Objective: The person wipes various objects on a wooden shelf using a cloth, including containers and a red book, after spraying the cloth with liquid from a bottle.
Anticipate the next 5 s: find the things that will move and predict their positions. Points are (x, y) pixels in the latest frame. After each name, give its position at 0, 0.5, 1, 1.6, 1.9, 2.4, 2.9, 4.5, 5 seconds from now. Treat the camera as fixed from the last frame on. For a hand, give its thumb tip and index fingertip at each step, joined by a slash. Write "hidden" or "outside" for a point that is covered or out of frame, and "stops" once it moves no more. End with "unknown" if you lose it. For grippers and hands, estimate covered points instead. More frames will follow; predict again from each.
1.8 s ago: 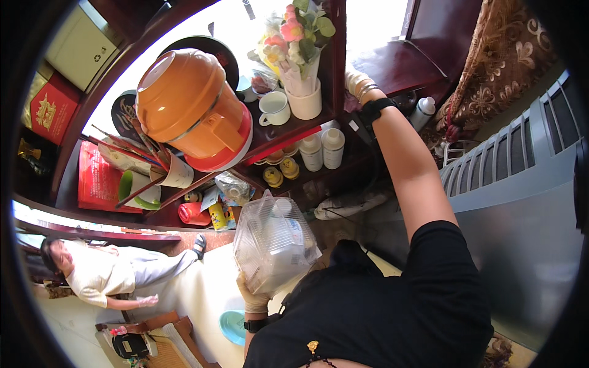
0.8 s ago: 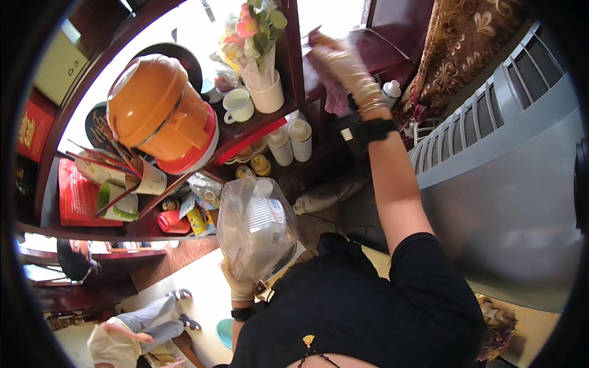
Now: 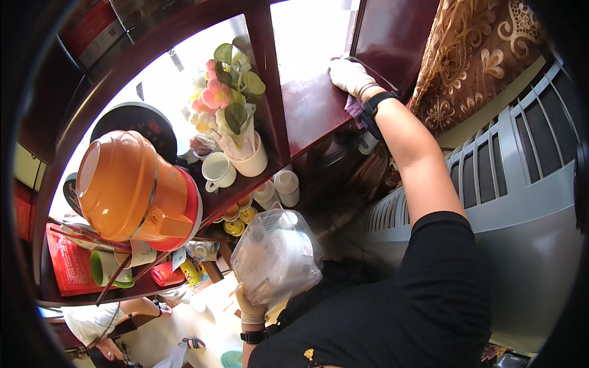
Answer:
clear plastic container: (276, 256) (276, 257) (268, 279) (210, 315) (234, 298) (255, 266) (263, 265) (277, 268) (269, 284)
purple cloth: (354, 107) (364, 100) (387, 116) (346, 90) (320, 75) (318, 87) (315, 101) (317, 133) (362, 71)
left hand: (246, 287)/(247, 270) (236, 285)/(255, 271) (233, 314)/(246, 297) (235, 341)/(219, 327) (222, 330)/(225, 311) (226, 295)/(240, 279) (227, 294)/(243, 277) (247, 294)/(258, 283) (247, 313)/(251, 308)
right hand: (334, 68)/(332, 66) (350, 64)/(349, 58) (380, 74)/(383, 73) (376, 45)/(386, 44) (319, 79)/(336, 63) (263, 113)/(255, 108) (329, 100)/(323, 95) (332, 128)/(319, 119) (364, 69)/(367, 64)

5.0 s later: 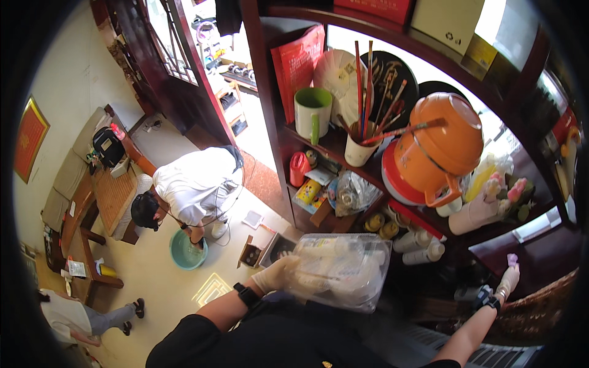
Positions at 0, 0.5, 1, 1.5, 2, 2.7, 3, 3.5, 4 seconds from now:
clear plastic container: (337, 270) (332, 262) (366, 263) (474, 307) (507, 257) (505, 237) (500, 233) (507, 246) (507, 246)
purple cloth: (512, 260) (515, 254) (477, 243) (427, 315) (486, 294) (490, 256) (488, 252) (390, 261) (330, 258)
left hand: (289, 256)/(297, 259) (291, 262)/(284, 259) (329, 241)/(342, 248) (453, 270)/(458, 274) (512, 242)/(509, 246) (493, 256)/(493, 250) (476, 266)/(475, 250) (400, 252)/(403, 258) (340, 252)/(344, 248)
right hand: (514, 260)/(517, 260) (515, 256)/(516, 248) (477, 247)/(479, 245) (448, 308)/(455, 302) (507, 297)/(506, 305) (507, 245)/(508, 260) (500, 244)/(505, 258) (382, 271)/(407, 254) (418, 280)/(440, 283)

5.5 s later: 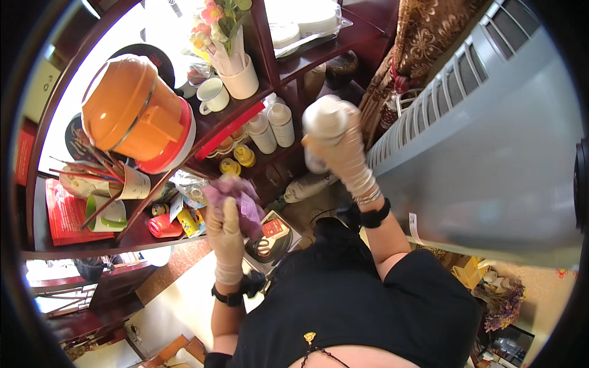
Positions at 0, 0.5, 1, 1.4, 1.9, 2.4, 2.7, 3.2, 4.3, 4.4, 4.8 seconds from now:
purple cloth: (237, 202) (282, 203) (282, 195) (318, 203) (271, 181) (340, 164) (341, 149) (277, 234) (282, 217) (283, 214) (292, 197)
white bottle with colorful label: (323, 131) (271, 236) (282, 224) (305, 224) (334, 224) (332, 226) (346, 177) (372, 269) (399, 293) (399, 291) (383, 256)
left hand: (232, 198)/(237, 180) (276, 187)/(275, 191) (288, 209)/(263, 173) (300, 214)/(309, 184) (272, 190)/(276, 176) (312, 144)/(336, 152) (332, 160)/(320, 164) (274, 218)/(282, 217) (269, 204)/(274, 196) (270, 201)/(275, 193) (275, 184)/(286, 179)
right hand: (303, 138)/(337, 102) (266, 234)/(262, 218) (265, 217)/(268, 194) (291, 207)/(290, 183) (326, 229)/(308, 181) (313, 214)/(309, 178) (313, 196)/(339, 162) (361, 263)/(377, 240) (380, 302)/(405, 269) (380, 300)/(404, 266) (362, 272)/(389, 232)

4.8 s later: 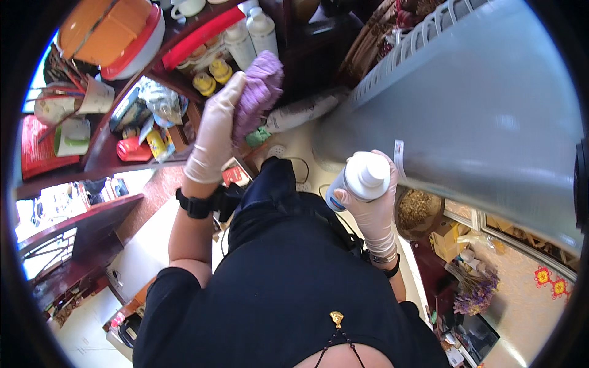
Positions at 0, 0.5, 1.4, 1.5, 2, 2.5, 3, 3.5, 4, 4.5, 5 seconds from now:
purple cloth: (259, 92) (323, 18) outside outside outside outside (312, 39) (276, 57) (267, 47) (248, 71) (254, 82)
white bottle with colorful label: (359, 180) (310, 25) outside outside (373, 3) outside outside outside outside hidden hidden
left hand: (240, 73)/(256, 72) (325, 32)/(324, 21) outside outside outside outside (308, 19)/(313, 29) (270, 45)/(274, 49) (258, 41)/(263, 47) (247, 58)/(250, 62) (255, 91)/(251, 80)
right hand: (332, 195)/(370, 155) (309, 45)/(342, 37) (310, 39)/(341, 3) (337, 20)/(361, 0) (445, 3)/outside outside outside unknown

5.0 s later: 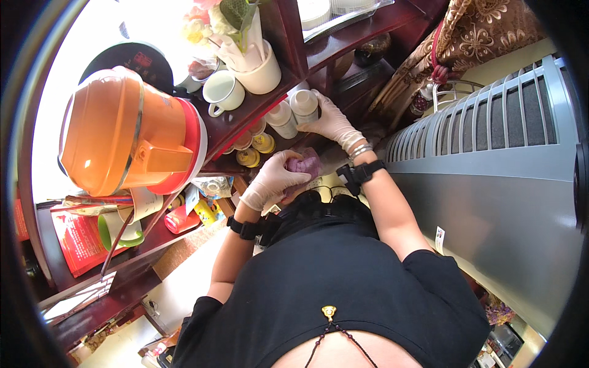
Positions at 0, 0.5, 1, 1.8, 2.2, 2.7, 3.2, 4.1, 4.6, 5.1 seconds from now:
purple cloth: (304, 164) (315, 154) (397, 159) (406, 105) (411, 126) (390, 105) (404, 147) (379, 99) (423, 155) (407, 65)
white bottle with colorful label: (305, 108) (343, 111) (359, 124) (394, 156) (387, 160) (393, 140) (377, 180) (377, 144) (395, 150) (396, 141)
left hand: (308, 176)/(299, 158) (297, 162)/(293, 152) (387, 174)/(404, 150) (401, 90)/(410, 94) (393, 104)/(403, 116) (392, 131)/(390, 119) (413, 157)/(412, 138) (390, 70)/(404, 89) (400, 162)/(416, 147) (392, 100)/(396, 78)
right hand: (300, 126)/(311, 90) (325, 121)/(346, 98) (358, 171)/(361, 155) (369, 166)/(393, 129) (366, 159)/(381, 119) (373, 124)/(398, 113) (357, 156)/(374, 129) (358, 161)/(380, 126) (379, 140)/(398, 119) (369, 135)/(395, 109)

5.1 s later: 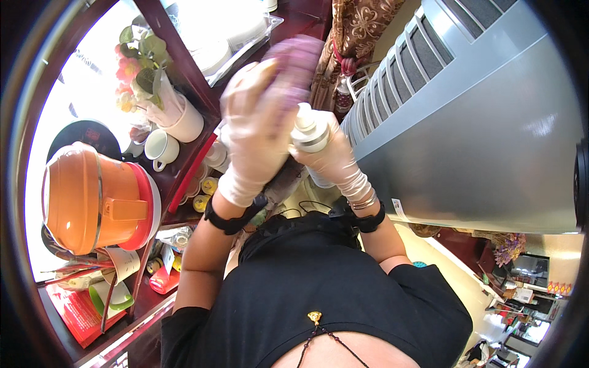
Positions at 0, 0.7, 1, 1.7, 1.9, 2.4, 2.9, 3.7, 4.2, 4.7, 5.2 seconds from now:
purple cloth: (293, 74) (283, 115) (331, 83) (273, 139) (277, 164) (240, 95) (338, 103) (284, 53) (292, 106) (299, 144) (272, 172)
white bottle with colorful label: (313, 142) (335, 146) (319, 159) (322, 86) (311, 86) (303, 92) (349, 79) (310, 109) (307, 119) (336, 29) outside
left hand: (289, 108)/(287, 89) (279, 126)/(279, 116) (303, 96)/(316, 79) (259, 114)/(270, 108) (264, 117)/(288, 110) (262, 111)/(242, 79) (322, 136)/(330, 114) (299, 101)/(296, 62) (272, 87)/(310, 98) (269, 112)/(312, 126) (253, 150)/(284, 154)
right hand: (290, 147)/(304, 115) (337, 135)/(328, 109) (318, 161)/(307, 128) (348, 62)/(324, 45) (353, 53)/(308, 33) (346, 59)/(294, 57) (380, 71)/(330, 61) (347, 69)/(302, 61) (302, 112)/(321, 70) (311, 22)/outside outside

